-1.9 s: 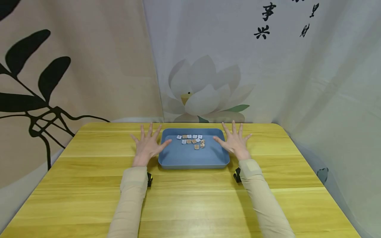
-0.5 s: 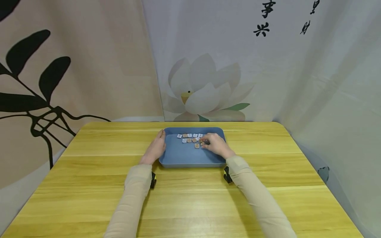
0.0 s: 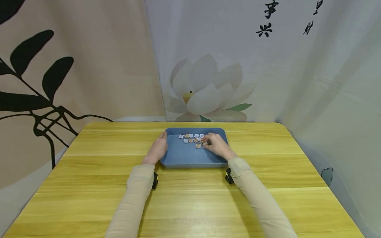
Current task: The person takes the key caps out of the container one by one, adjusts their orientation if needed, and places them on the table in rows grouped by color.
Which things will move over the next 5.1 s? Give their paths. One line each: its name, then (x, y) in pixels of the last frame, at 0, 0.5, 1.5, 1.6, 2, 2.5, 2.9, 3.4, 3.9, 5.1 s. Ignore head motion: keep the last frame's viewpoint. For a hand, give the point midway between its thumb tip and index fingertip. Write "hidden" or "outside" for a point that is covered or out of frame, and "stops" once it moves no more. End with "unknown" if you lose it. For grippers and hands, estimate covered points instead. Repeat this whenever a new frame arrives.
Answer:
beige keycap: (205, 143) (205, 143) (196, 158) (194, 162) (183, 180) (178, 187) stops
right hand: (198, 145) (199, 145) (190, 159) (188, 163) (178, 181) (172, 189) (173, 188) (187, 144) (193, 145) (196, 145)

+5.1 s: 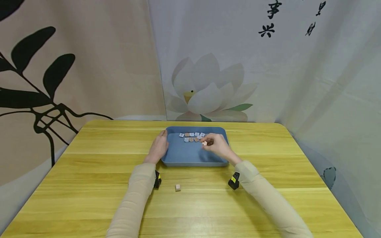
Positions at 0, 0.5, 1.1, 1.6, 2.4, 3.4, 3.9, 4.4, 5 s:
beige keycap: (205, 143) (204, 144) (202, 152) (200, 158) (189, 183) (187, 186) stops
right hand: (197, 145) (198, 146) (193, 153) (194, 160) (184, 184) (183, 188) (192, 145) (198, 137) (198, 139)

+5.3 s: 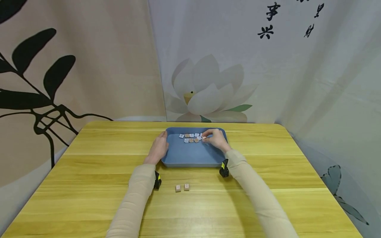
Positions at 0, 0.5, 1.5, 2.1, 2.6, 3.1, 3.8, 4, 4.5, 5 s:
beige keycap: (204, 138) (205, 138) (204, 152) (206, 158) (202, 173) (198, 185) (196, 186) stops
right hand: (199, 138) (199, 138) (198, 152) (199, 159) (196, 173) (193, 186) (192, 188) (191, 187) (192, 189) (191, 178)

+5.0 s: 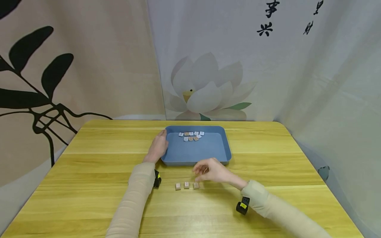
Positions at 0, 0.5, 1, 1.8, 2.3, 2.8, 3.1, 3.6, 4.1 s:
beige keycap: (196, 139) (196, 139) (196, 139) (198, 139) (200, 138) (201, 139) (201, 142) (201, 148) (204, 156)
right hand: (191, 176) (192, 135) (191, 138) (192, 138) (194, 139) (195, 140) (195, 143) (195, 149) (197, 156)

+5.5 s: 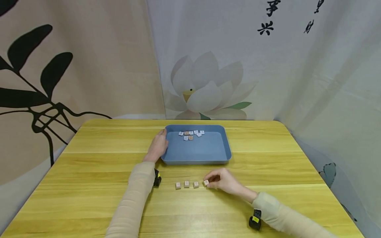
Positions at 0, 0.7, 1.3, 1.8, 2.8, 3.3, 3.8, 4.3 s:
beige keycap: (191, 138) (191, 138) (191, 138) (191, 138) (193, 140) (194, 141) (201, 141) (204, 147)
right hand: (201, 184) (201, 185) (197, 150) (187, 137) (187, 140) (189, 142) (196, 142) (199, 148)

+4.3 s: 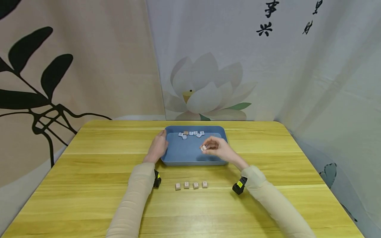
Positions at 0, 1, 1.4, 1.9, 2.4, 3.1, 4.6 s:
beige keycap: (204, 148) (212, 158) (214, 162) (217, 173) (214, 184) stops
right hand: (199, 149) (206, 157) (207, 162) (210, 173) (209, 185) (208, 185) (182, 134)

